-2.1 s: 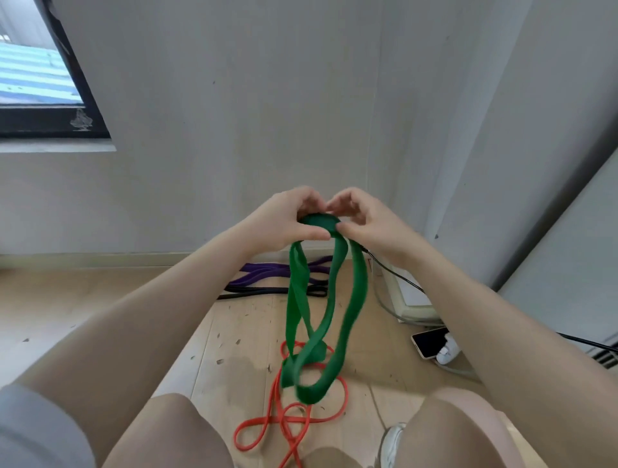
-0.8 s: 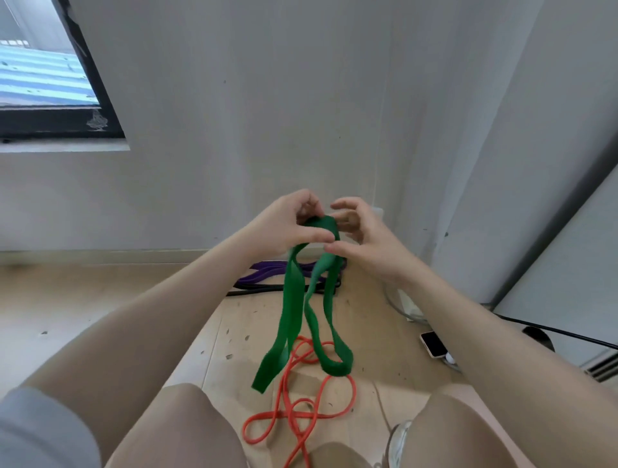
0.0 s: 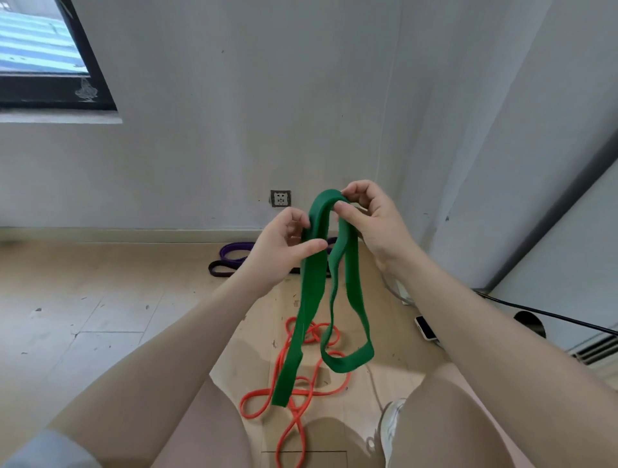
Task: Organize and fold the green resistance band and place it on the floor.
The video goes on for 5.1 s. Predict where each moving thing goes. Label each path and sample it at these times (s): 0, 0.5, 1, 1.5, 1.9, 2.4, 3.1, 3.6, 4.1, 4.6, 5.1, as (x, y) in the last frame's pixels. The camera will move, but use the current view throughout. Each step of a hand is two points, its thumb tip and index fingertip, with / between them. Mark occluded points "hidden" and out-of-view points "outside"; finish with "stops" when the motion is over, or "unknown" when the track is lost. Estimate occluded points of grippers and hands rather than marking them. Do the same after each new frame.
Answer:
green resistance band: (314, 280) (327, 278) (321, 289) (320, 260) (316, 270) (320, 268) (302, 251) (299, 248) (276, 260) (261, 259) (260, 267)
left hand: (322, 242)/(314, 229) (330, 224)/(321, 211) (319, 206)/(325, 200) (325, 240)/(309, 213) (302, 234)/(311, 214) (304, 229)/(319, 219) (298, 196)/(298, 185) (291, 202)/(292, 193) (261, 228)/(260, 221) (238, 234)/(225, 239) (231, 237)/(230, 230)
right hand: (334, 202)/(341, 196) (345, 205)/(343, 204) (335, 214)/(326, 217) (347, 196)/(337, 191) (328, 202)/(317, 191) (329, 208)/(322, 187) (315, 273)/(305, 274) (312, 273)/(309, 271) (329, 299)/(332, 300) (376, 270)/(382, 281) (403, 268)/(393, 271)

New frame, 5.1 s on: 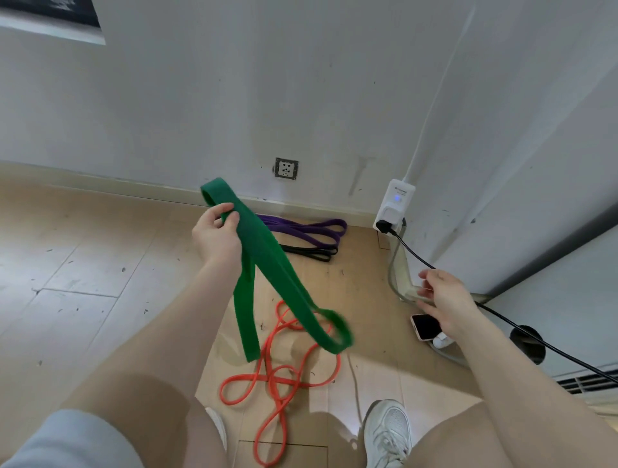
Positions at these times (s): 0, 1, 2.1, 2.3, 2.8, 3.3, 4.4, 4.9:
green resistance band: (266, 253) (343, 265) (394, 263) (402, 268) (355, 284) (334, 276) (273, 265) (263, 271)
left hand: (234, 212)/(235, 204) (326, 208)/(318, 202) (322, 221)/(331, 201) (336, 233)/(342, 210) (354, 244)/(353, 217) (352, 223)/(341, 201) (232, 255)/(231, 261) (218, 259)/(198, 266)
right hand: (427, 274)/(417, 276) (330, 216)/(334, 195) (408, 193)/(412, 170) (399, 208)/(389, 193) (386, 206)/(369, 202) (360, 229)/(362, 209) (294, 266)/(283, 257) (272, 285)/(273, 265)

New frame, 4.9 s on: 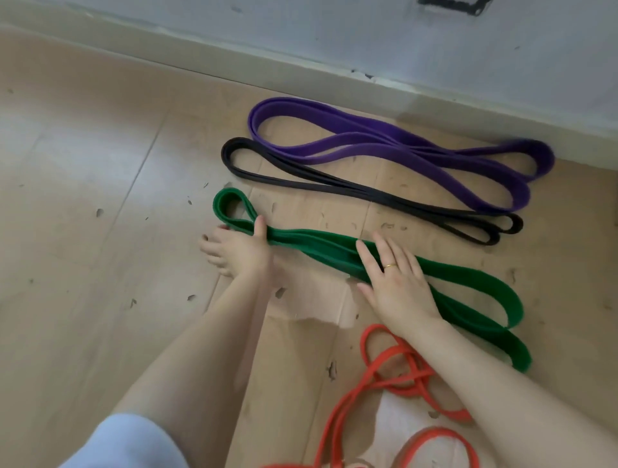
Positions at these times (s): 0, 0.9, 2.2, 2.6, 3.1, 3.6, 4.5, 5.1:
green resistance band: (343, 254) (380, 257) (371, 262) (352, 238) (364, 232) (373, 234) (289, 216) (291, 210)
left hand: (257, 216)/(221, 224) (363, 273)/(377, 268) (315, 264)/(331, 215) (283, 219)/(297, 196) (289, 220)/(298, 193) (292, 223)/(299, 194) (226, 204)/(234, 183) (224, 187)/(227, 176)
right hand: (358, 285)/(364, 242) (531, 291)/(523, 280) (387, 285)/(403, 228) (408, 256)/(399, 231) (449, 271)/(455, 244) (452, 272)/(464, 242) (322, 217)/(322, 202) (337, 221)/(326, 191)

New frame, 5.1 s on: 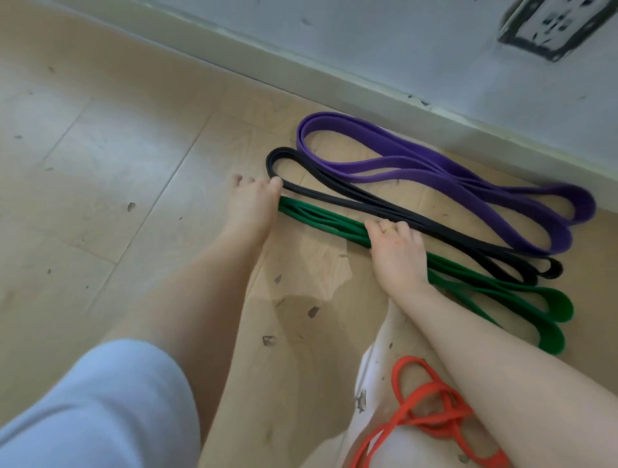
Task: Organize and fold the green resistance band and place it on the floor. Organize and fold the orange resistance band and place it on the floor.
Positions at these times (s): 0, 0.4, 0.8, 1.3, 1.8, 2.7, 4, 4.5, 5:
green resistance band: (362, 234) (502, 298) hidden hidden hidden hidden hidden hidden hidden
orange resistance band: (420, 415) (420, 415) outside hidden hidden hidden hidden hidden hidden
left hand: (268, 197)/(271, 186) (278, 230)/(291, 174) (471, 417)/(468, 363) unknown
right hand: (377, 244)/(368, 212) (422, 356)/(418, 331) (498, 459)/(486, 437) unknown

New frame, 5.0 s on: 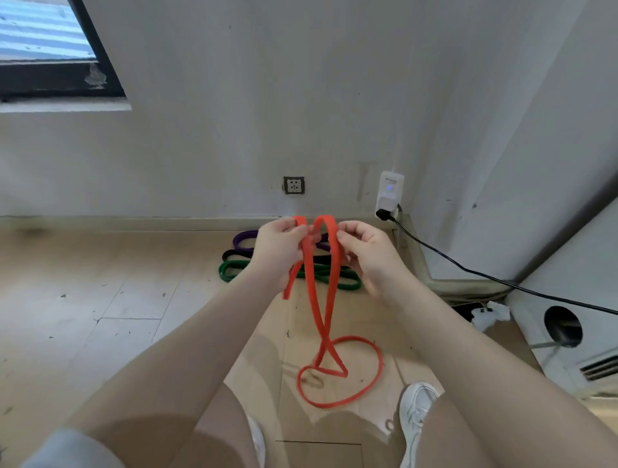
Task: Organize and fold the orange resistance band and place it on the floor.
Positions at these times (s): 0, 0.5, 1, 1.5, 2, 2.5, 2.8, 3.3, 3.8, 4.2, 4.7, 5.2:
orange resistance band: (325, 323) (324, 316) (351, 275) (354, 301) (380, 213) (333, 230) (335, 269) (341, 318) (360, 243) (343, 273) (297, 272) (281, 293)
left hand: (305, 227)/(306, 224) (313, 240)/(312, 238) (275, 245)/(281, 254) (336, 196)/(347, 184) (340, 143)/(355, 137) (266, 236)/(279, 233) (329, 270)/(337, 252) (347, 248)/(355, 247) (323, 218)/(335, 206) (308, 198)/(320, 187) (231, 222)/(234, 215) (210, 244)/(211, 236)
right hand: (337, 232)/(328, 232) (319, 253)/(326, 248) (322, 226)/(316, 218) (335, 194)/(335, 183) (370, 247)/(367, 233) (374, 238)/(371, 227) (340, 245)/(333, 246) (363, 274)/(360, 271) (366, 264)/(370, 267) (390, 281)/(386, 283) (435, 280)/(434, 284) (449, 273)/(444, 272)

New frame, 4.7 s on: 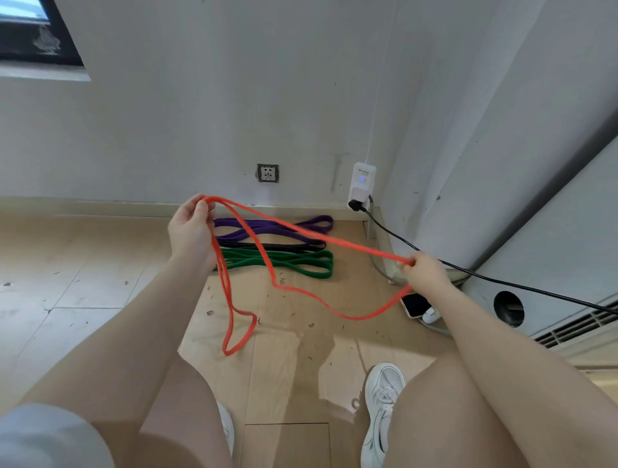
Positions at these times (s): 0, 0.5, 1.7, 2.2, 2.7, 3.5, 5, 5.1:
orange resistance band: (270, 256) (253, 277) (294, 262) (306, 242) (310, 245) (328, 237) (276, 249) (273, 262)
left hand: (202, 203)/(206, 195) (179, 226)/(181, 219) (286, 192)/(297, 177) (315, 153)/(317, 146) (322, 170)/(336, 158) (317, 145)/(334, 142) (242, 235)/(246, 231) (235, 255)/(233, 257)
right hand: (401, 264)/(399, 269) (414, 259)/(409, 258) (300, 204)/(296, 198) (306, 128)/(305, 109) (308, 135)/(308, 124) (325, 200)/(308, 207) (304, 262)/(298, 243) (309, 266)/(300, 256)

